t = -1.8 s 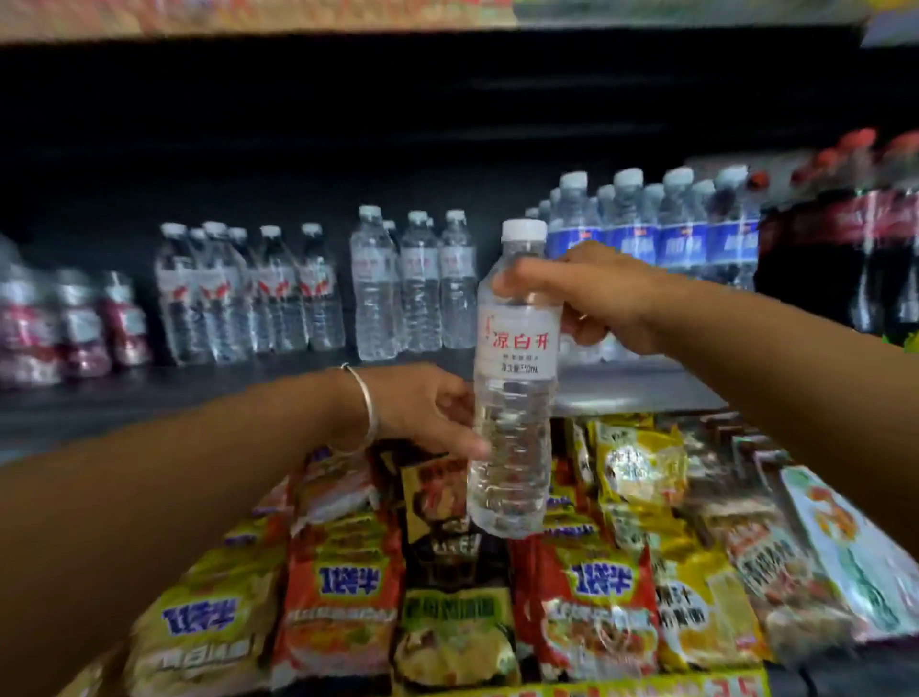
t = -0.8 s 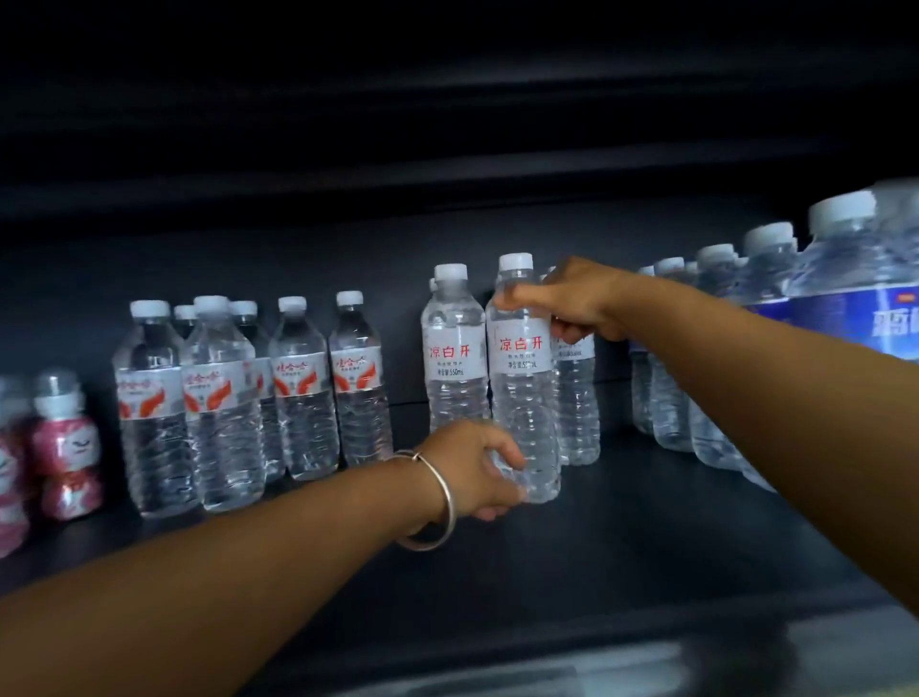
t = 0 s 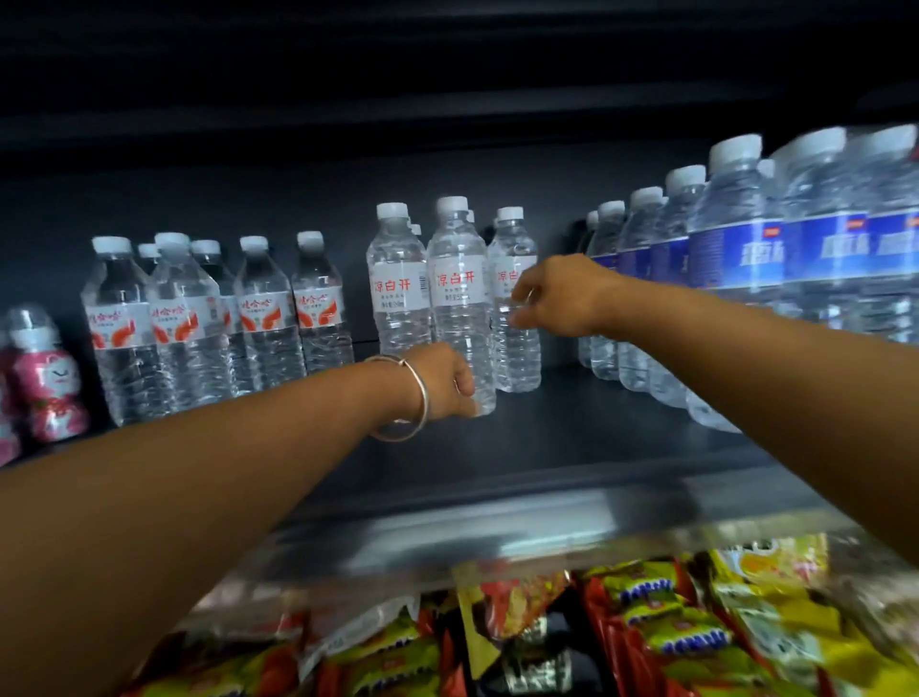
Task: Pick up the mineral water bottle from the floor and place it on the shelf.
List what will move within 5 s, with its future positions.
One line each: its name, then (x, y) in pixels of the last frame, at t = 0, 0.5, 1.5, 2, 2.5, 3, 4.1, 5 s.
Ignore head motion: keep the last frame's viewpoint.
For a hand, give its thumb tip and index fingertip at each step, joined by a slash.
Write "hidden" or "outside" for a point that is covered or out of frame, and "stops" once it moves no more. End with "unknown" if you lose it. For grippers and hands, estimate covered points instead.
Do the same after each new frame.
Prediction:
red-and-white-label water bottle: hidden hidden outside outside outside outside (294, 290) (249, 333)
left hand: (481, 409)/(472, 397) (846, 615)/(782, 519) outside outside outside outside (169, 429)/(213, 403) (224, 420)/(233, 410)
right hand: (503, 311)/(515, 298) (907, 608)/(837, 509) outside outside outside outside (261, 174)/(276, 201) (223, 294)/(247, 286)

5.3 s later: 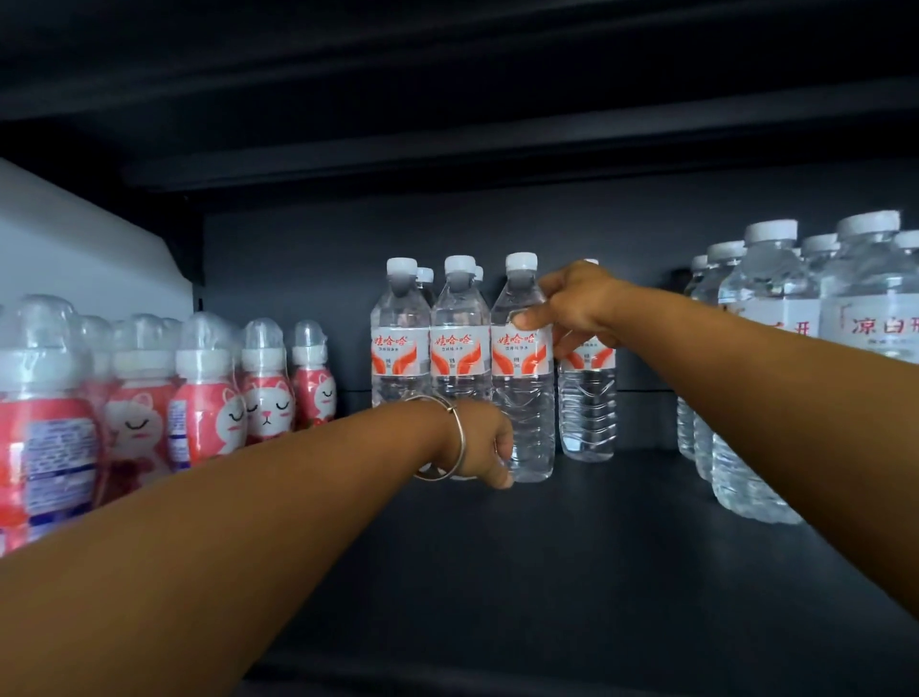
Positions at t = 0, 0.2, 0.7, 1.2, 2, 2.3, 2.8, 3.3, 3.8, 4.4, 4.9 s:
red-and-white-label water bottle: (523, 369) (522, 367) (528, 347) stops
left hand: (512, 480)/(509, 455) (514, 480)/(510, 453) (675, 521)/(662, 485) unknown
right hand: (513, 327)/(529, 294) (512, 325)/(534, 295) (752, 451)/(722, 410) unknown

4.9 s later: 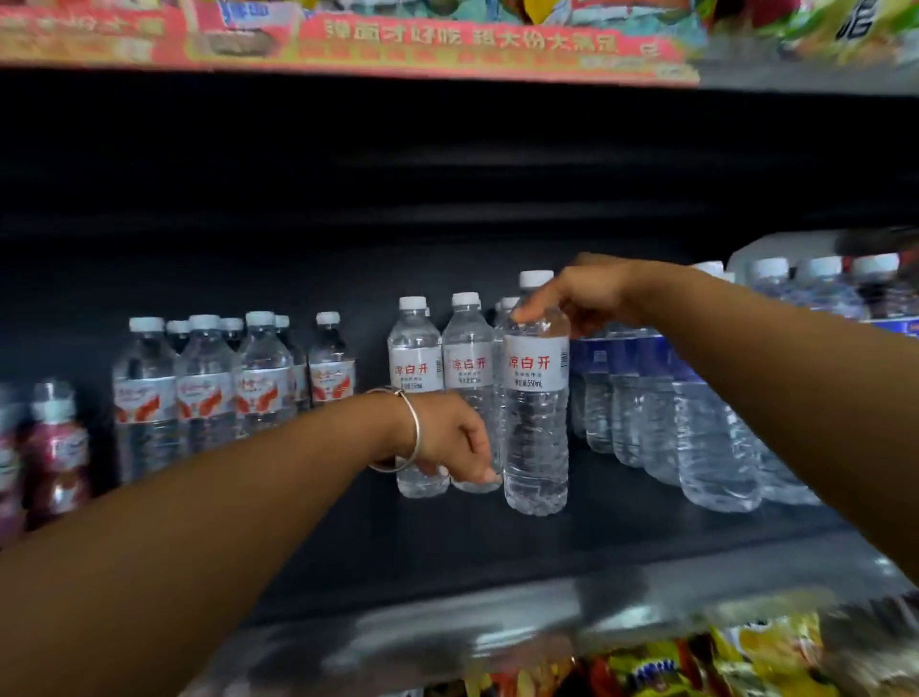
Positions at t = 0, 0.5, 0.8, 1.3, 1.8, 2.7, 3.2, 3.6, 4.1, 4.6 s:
white-label water bottle: (536, 394) (526, 395) (527, 391) (518, 387) (509, 357) stops
left hand: (495, 479)/(490, 468) (522, 473)/(517, 467) (506, 469)/(506, 460) (505, 472)/(506, 461) (515, 484)/(511, 463) outside outside unknown
right hand: (514, 321)/(531, 322) (511, 369)/(517, 357) (515, 368)/(524, 347) (502, 364)/(512, 343) (525, 392)/(540, 355) outside outside unknown

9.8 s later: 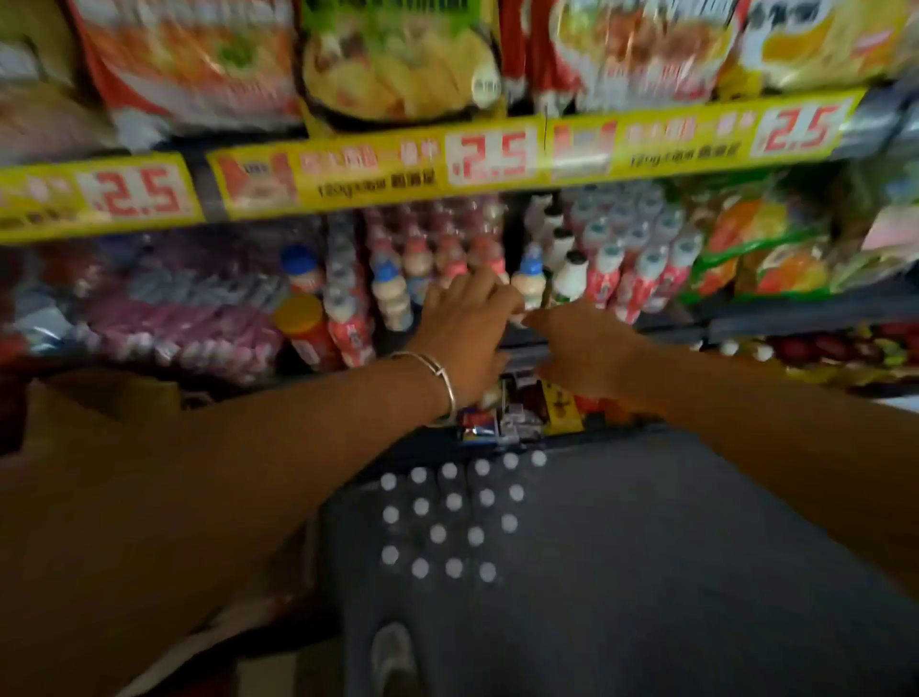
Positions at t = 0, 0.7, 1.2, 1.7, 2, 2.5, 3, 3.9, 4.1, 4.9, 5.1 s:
white-label water bottle: (507, 527) (507, 527) (501, 527) (542, 465) (657, 317) hidden hidden hidden hidden hidden hidden
left hand: (504, 348)/(519, 300) (488, 525)/(492, 498) (489, 527)/(489, 497) (517, 477)/(521, 424) (548, 355)/(552, 284) unknown
right hand: (536, 361)/(527, 330) (498, 548)/(513, 516) (496, 542)/(508, 514) (528, 477)/(530, 429) (606, 319)/(596, 245) unknown

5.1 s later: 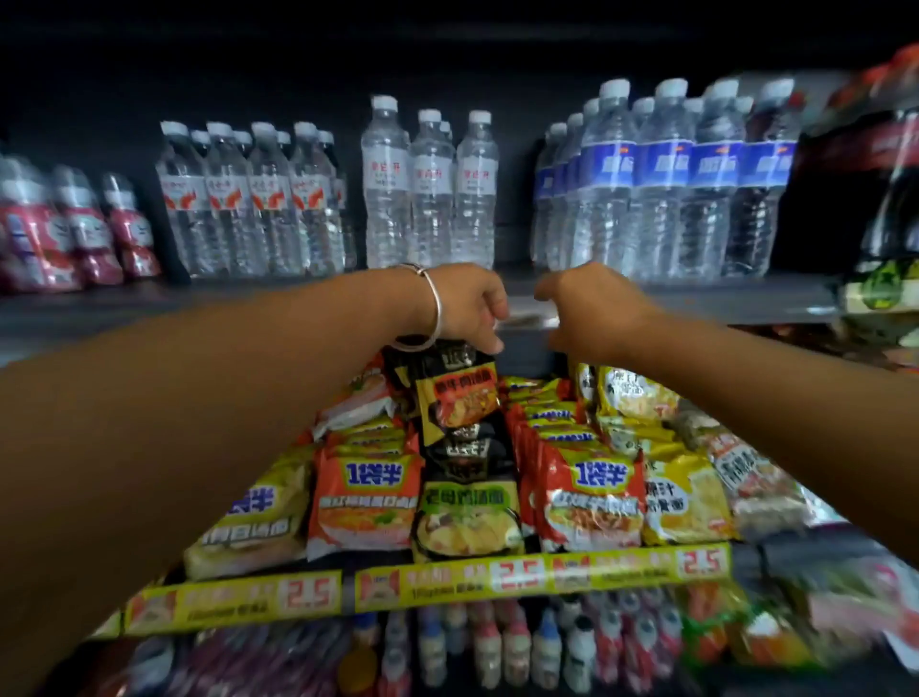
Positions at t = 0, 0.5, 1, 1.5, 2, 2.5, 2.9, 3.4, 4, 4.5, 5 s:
white-label water bottle: outside outside outside outside outside outside (574, 530) (482, 173) (432, 199) stops
left hand: (501, 350)/(503, 317) (603, 684)/(603, 638) outside outside outside outside (511, 539)/(522, 488) (416, 243)/(430, 219) (402, 242)/(405, 226) (406, 252)/(407, 235) (412, 261)/(413, 244)
right hand: (548, 329)/(544, 299) (649, 692)/(637, 654) outside outside outside outside (564, 483)/(554, 448) (471, 69)/(469, 80) (414, 134)/(433, 120) (413, 166)/(424, 144) (418, 168)/(435, 137)

